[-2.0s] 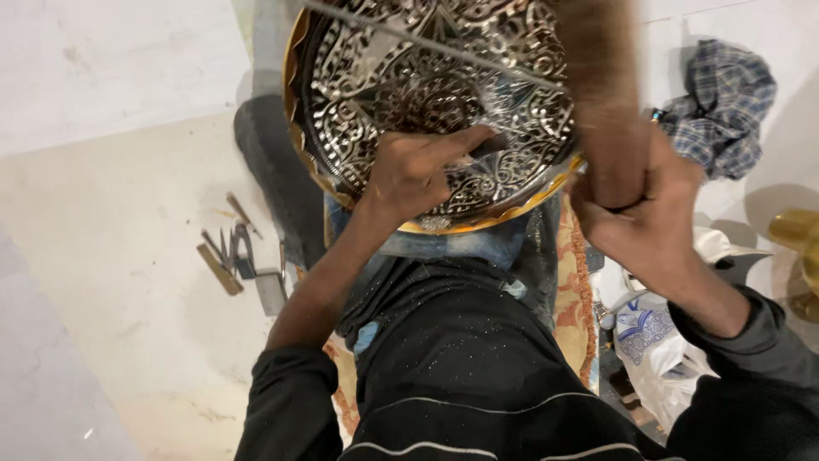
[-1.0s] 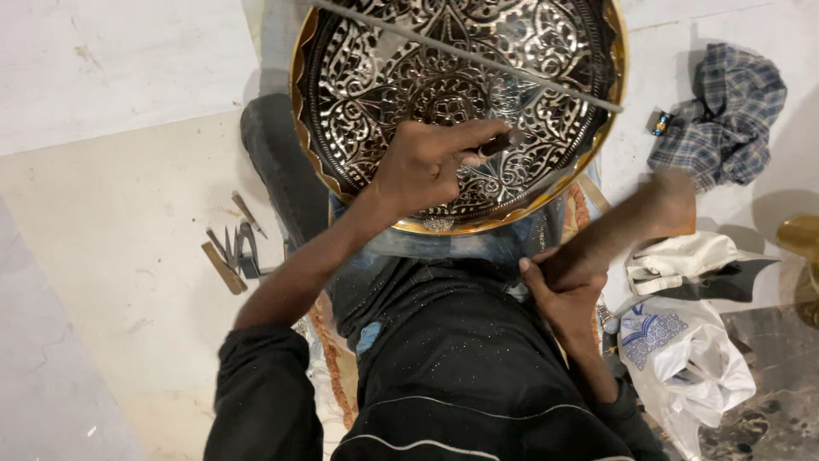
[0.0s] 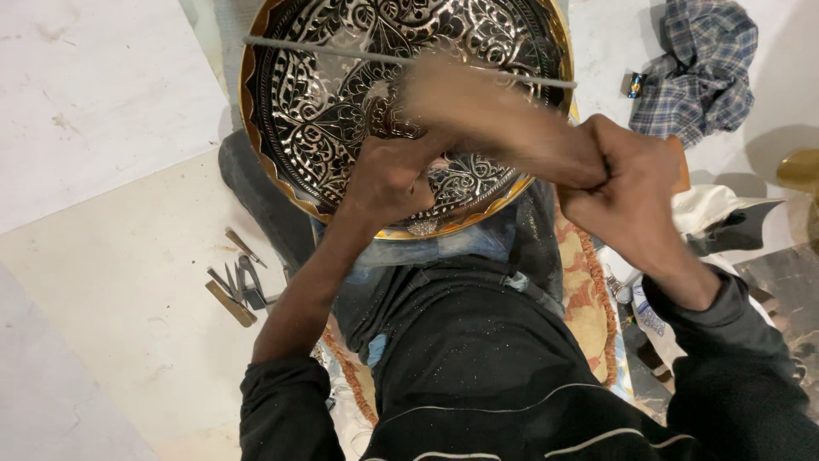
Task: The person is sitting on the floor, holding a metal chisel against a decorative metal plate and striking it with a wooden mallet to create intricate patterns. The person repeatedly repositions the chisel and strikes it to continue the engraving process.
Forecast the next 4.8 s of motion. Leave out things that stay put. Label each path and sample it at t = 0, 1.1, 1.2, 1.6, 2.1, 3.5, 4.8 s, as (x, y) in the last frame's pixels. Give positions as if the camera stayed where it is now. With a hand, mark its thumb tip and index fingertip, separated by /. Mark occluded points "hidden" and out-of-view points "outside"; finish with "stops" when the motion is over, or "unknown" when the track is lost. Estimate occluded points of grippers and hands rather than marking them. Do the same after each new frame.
wooden mallet stick: (502, 120) (508, 113) (562, 104) (614, 65) (668, 62) (559, 149) (563, 142)
left hand: (417, 170)/(452, 132) (423, 155)/(458, 138) (422, 155)/(462, 131) (427, 145)/(469, 116) stops
right hand: (568, 183)/(584, 156) (575, 173)/(588, 152) (563, 167)/(577, 147) (570, 165)/(592, 151) (561, 164)/(572, 154) (612, 183)/(625, 159) (613, 183)/(619, 161)

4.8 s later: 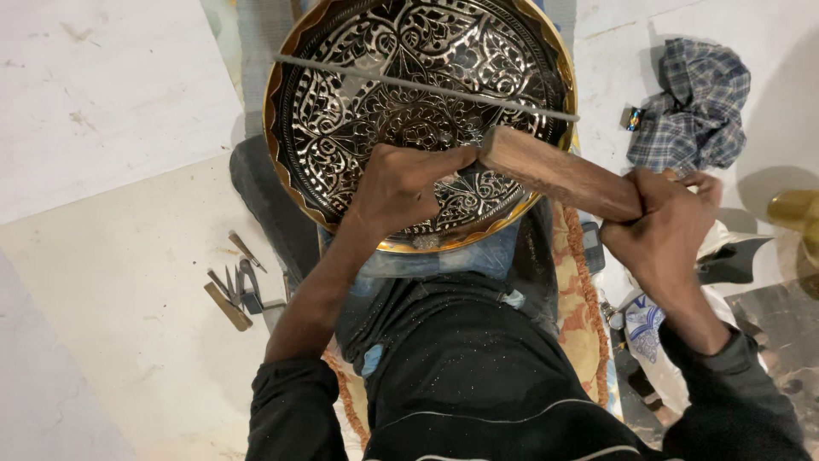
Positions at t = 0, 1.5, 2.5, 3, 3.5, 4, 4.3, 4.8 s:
wooden mallet stick: (563, 174) hidden (554, 189) (575, 192) (577, 176) (581, 184) (623, 193) (568, 182)
small metal chisel: (472, 166) (454, 163) (484, 174) (486, 172) (486, 167) stops
left hand: (435, 165)/(475, 149) (453, 179)/(457, 149) (439, 165)/(488, 163) (437, 163)/(492, 157) (441, 161)/(492, 158) (436, 167)/(494, 155) stops
right hand: (609, 215)/(615, 196) outside (551, 255)/(564, 245) (583, 235)/(602, 237) (580, 226)/(597, 217) (582, 220)/(595, 222) (588, 214)/(605, 212) (594, 228)/(608, 216)

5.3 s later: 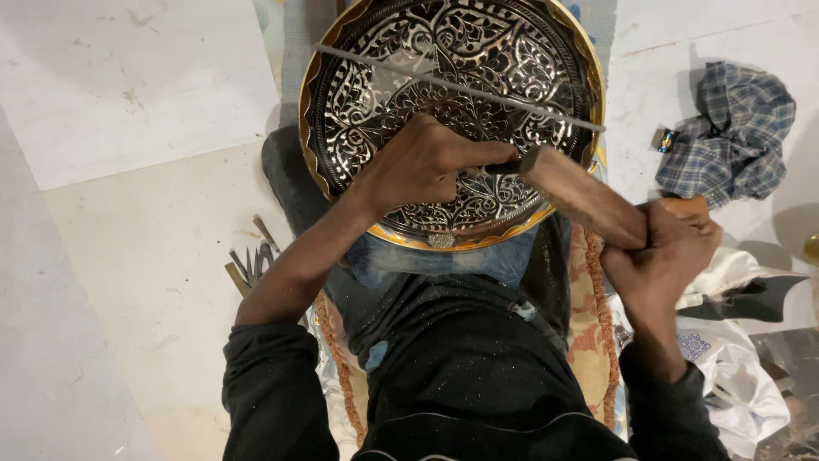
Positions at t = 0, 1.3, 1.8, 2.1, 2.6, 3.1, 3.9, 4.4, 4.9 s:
wooden mallet stick: (585, 197) (591, 189) (624, 176) (694, 212) (656, 182) (454, 126) (397, 119) (418, 138) (390, 102)
small metal chisel: (504, 168) (506, 162) (509, 157) (443, 109) (438, 130) hidden hidden hidden hidden
left hand: (453, 155)/(514, 155) (454, 150)/(511, 149) (454, 149)/(509, 148) (438, 125)/(451, 95) (429, 142)/(439, 116) (427, 159)/(433, 139) (419, 166)/(425, 150) (417, 164)/(420, 152) (421, 163)/(428, 144)
right hand: (612, 225)/(629, 233) (609, 238)/(624, 223) (616, 225)/(643, 232) (592, 236)/(623, 221) (532, 257)/(553, 259) (554, 239)/(560, 193) (562, 213)/(553, 158) (570, 208)/(557, 158) (566, 199)/(556, 157)

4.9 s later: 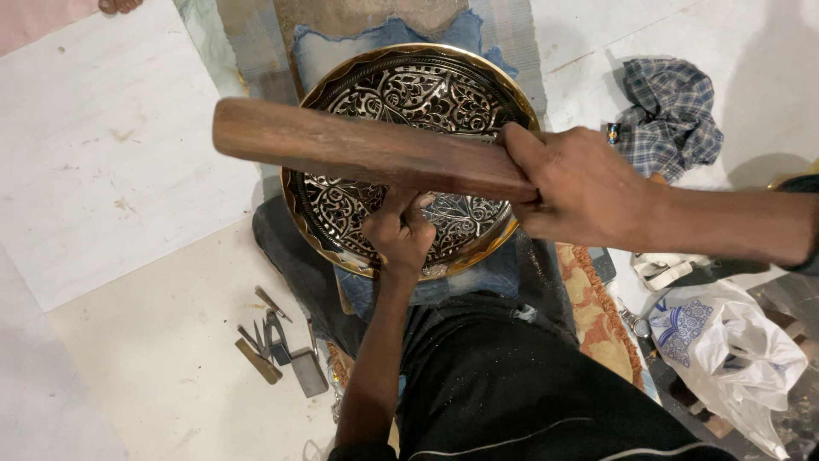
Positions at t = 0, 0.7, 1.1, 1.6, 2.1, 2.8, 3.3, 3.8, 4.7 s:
wooden mallet stick: (377, 151) (415, 165) (414, 158) (406, 145) (418, 148) (432, 157) (428, 137) (453, 119) (478, 151)
left hand: (412, 196)/(415, 179) (409, 191)/(419, 177) (407, 195)/(413, 168) (405, 201)/(419, 169) (408, 198)/(423, 169) (410, 192)/(429, 162) (410, 190)/(432, 163) (410, 195)/(435, 163) (408, 193)/(440, 171)
right hand: (545, 197)/(527, 164) (551, 186)/(533, 159) (555, 193)/(537, 165) (554, 195)/(541, 159) (556, 200)/(543, 161) (558, 201)/(551, 160) (551, 202)/(550, 162) (547, 210)/(547, 167) (543, 236)/(547, 202)

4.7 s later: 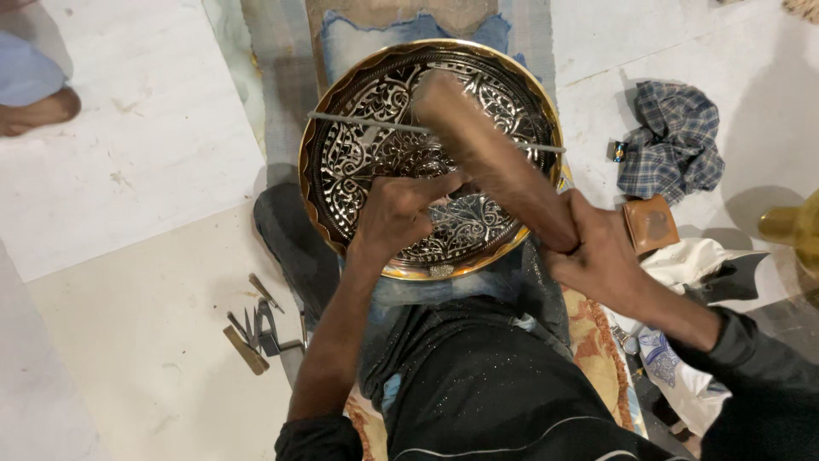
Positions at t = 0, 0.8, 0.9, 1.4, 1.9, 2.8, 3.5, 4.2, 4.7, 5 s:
wooden mallet stick: (496, 161) (453, 151) (441, 157) (414, 161) (445, 126) (480, 170) (510, 198) (680, 298) (642, 212) (612, 208)
small metal chisel: (462, 190) (444, 191) (440, 196) (444, 193) (448, 190) hidden (450, 191) (238, 231) (227, 269) (391, 191)
left hand: (423, 196)/(458, 177) (420, 195)/(440, 178) (416, 195)/(437, 173) (418, 203)/(442, 181) (421, 198)/(445, 175) (422, 197)/(456, 169) (423, 195)/(462, 170) (265, 229)/(240, 219) (267, 264)/(239, 255) (383, 191)/(389, 173)
right hand: (553, 250)/(560, 217) (528, 244)/(524, 198) (535, 232)/(530, 186) (554, 217)/(549, 177) (549, 224)/(555, 185) (555, 233)/(565, 205) (542, 260)/(560, 237) (519, 277)/(545, 268) (511, 255)/(526, 245) (505, 268)/(520, 257)

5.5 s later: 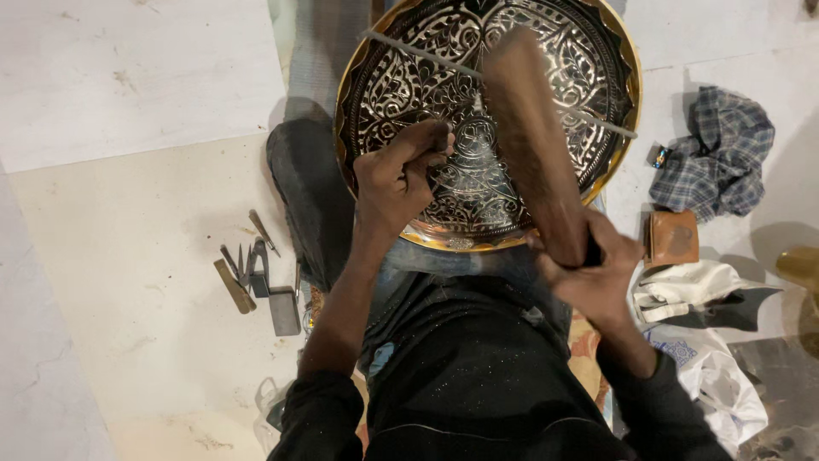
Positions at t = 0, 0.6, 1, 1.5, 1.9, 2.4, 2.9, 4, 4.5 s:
wooden mallet stick: (537, 147) (435, 89) (446, 124) (439, 105) (432, 104) (429, 107) (511, 37) (436, 94) (441, 97)
right hand: (546, 251)/(563, 215) (565, 196)/(569, 140) (593, 183)/(594, 159) (589, 174)/(587, 144) (578, 174)/(590, 139) (584, 175)/(586, 137) (574, 157)/(589, 123) (579, 181)/(585, 147) (587, 181)/(582, 149)

